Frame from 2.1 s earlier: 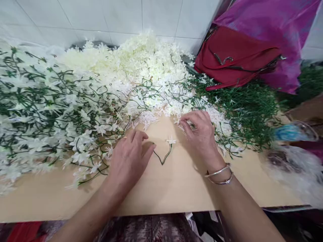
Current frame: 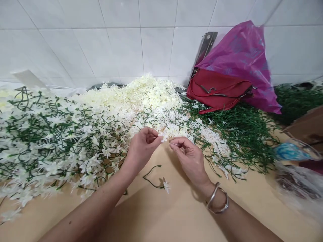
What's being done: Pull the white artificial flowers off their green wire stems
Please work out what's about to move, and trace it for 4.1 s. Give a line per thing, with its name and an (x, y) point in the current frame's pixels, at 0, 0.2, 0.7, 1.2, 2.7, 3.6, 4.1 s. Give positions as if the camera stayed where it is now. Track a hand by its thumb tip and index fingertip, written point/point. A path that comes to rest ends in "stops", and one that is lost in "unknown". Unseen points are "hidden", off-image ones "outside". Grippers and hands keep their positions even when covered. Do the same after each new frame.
forked green wire stem with white blossom: (151, 180) (151, 180) (151, 180) (151, 180) (159, 169) (160, 175) (160, 177)
small white artificial flower: (163, 136) (163, 146) (163, 148) (166, 147) (168, 150) (166, 157) (164, 158)
left hand: (163, 136)/(158, 137) (164, 146)/(161, 147) (164, 147)/(162, 149) (166, 150)/(165, 151) (161, 154)/(162, 153) (162, 159)/(163, 159) (162, 158)/(163, 159)
right hand: (171, 144)/(171, 144) (171, 147)/(170, 146) (167, 149)/(166, 151) (167, 148)/(168, 146) (166, 148)/(168, 151) (161, 155)/(169, 158) (161, 157)/(167, 159)

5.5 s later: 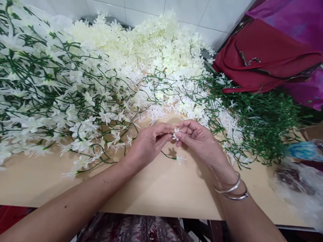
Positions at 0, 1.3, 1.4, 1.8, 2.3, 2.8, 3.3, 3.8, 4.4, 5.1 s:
forked green wire stem with white blossom: (166, 155) (168, 151) (169, 147) (170, 150) (167, 152) hidden hidden hidden hidden hidden
small white artificial flower: (176, 134) (178, 129) (178, 128) (179, 131) (176, 135) hidden hidden hidden hidden hidden
left hand: (172, 136)/(176, 132) (172, 131)/(171, 133) (172, 130)/(170, 131) (173, 132)/(172, 135) (173, 136)/(172, 138) unknown
right hand: (175, 133)/(176, 128) (189, 125)/(182, 126) (190, 124)/(183, 125) (179, 131)/(178, 129) (177, 133)/(180, 137) (187, 123)/(185, 126) (182, 125)/(183, 130) (187, 123)/(186, 113) (192, 120)/(190, 114) (196, 123)/(188, 119)

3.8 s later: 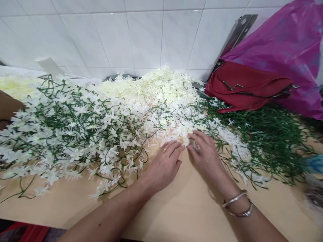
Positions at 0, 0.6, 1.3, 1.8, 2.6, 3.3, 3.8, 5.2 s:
small white artificial flower: hidden hidden (192, 142) (185, 151) (173, 146) stops
left hand: (179, 160)/(188, 149) (175, 153)/(178, 141) (175, 151)/(179, 146) (184, 156)/(184, 152) (172, 147)/(168, 145) (171, 145)/(170, 141) (172, 146)/(172, 144) (173, 144)/(169, 144)
right hand: (190, 144)/(187, 135) (192, 141)/(191, 136) (196, 143)/(189, 140) (187, 148)/(180, 143) (197, 142)/(193, 146) (194, 143)/(190, 145) (183, 154)/(182, 157) (188, 146)/(189, 148)

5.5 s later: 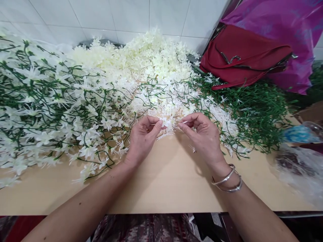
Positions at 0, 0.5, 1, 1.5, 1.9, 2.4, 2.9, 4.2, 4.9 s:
small white artificial flower: (166, 124) (170, 125) (172, 125) (180, 121) (189, 118) (190, 116) (190, 117) (187, 117) (182, 118)
left hand: (165, 120)/(161, 123) (168, 124)/(165, 127) (172, 128)/(170, 131) (162, 120)/(161, 115) (165, 126)/(168, 122) (157, 123)/(162, 117) (160, 116)/(167, 116) (171, 119)/(173, 117) (177, 125)/(183, 124)
right hand: (179, 124)/(182, 122) (175, 127)/(176, 128) (174, 128)/(177, 131) (181, 121)/(184, 123) (190, 117)/(194, 118) (191, 116)/(195, 118) (190, 117)/(192, 119) (189, 117)/(190, 118) (186, 119)/(185, 121)

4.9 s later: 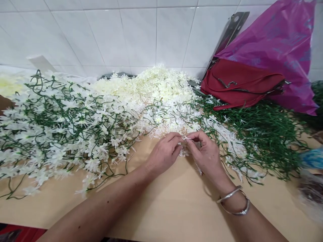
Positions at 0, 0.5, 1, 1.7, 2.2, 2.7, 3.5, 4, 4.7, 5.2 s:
small white artificial flower: (184, 138) (185, 138) (188, 138) (189, 138) (189, 136) (186, 139) (177, 147) stops
left hand: (180, 144)/(186, 143) (181, 145)/(186, 135) (167, 132)/(170, 124) (177, 138)/(181, 135) (165, 118)/(167, 121) (170, 134)/(164, 136) (175, 144)/(169, 145) (174, 144)/(172, 148) (173, 142)/(173, 144) (174, 143)/(171, 149)
right hand: (188, 139)/(187, 140) (189, 138)/(189, 140) (190, 138)/(190, 139) (191, 137)/(191, 139) (192, 137)/(192, 139) (187, 139)/(188, 140) (178, 146)/(178, 147) (177, 146)/(177, 147) (176, 145)/(177, 147) (176, 146)/(175, 145)

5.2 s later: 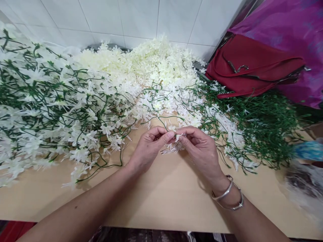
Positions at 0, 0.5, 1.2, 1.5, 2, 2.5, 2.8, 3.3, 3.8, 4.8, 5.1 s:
small white artificial flower: (178, 137) (178, 139) (184, 138) (174, 131) (145, 165) (150, 172) (150, 172) (150, 172) (150, 172) (160, 183) (175, 159)
forked green wire stem: (161, 122) (163, 121) (168, 114) (152, 128) (160, 149) (160, 151) (160, 151) (160, 151) (160, 151) (158, 169) (164, 151)
small white artificial flower: hidden hidden hidden hidden (179, 127) (171, 137) (164, 126) (167, 127) (174, 134) (191, 126) (186, 130)
left hand: (176, 132)/(171, 139) (177, 134)/(172, 141) (175, 132)/(171, 134) (167, 124)/(163, 123) (150, 157)/(151, 152) (174, 135)/(174, 131) (169, 125)/(164, 125) (172, 125)/(168, 128) (175, 136)/(179, 133) (169, 162)/(165, 167) (172, 138)/(171, 139)
right hand: (177, 135)/(176, 134) (177, 136)/(179, 138) (191, 126)/(192, 120) (179, 136)/(179, 136) (187, 131)/(184, 133) (177, 139)/(172, 140) (177, 134)/(172, 133) (186, 133)/(177, 132) (179, 135)/(181, 137) (192, 127)/(192, 129) (187, 130)/(187, 132)

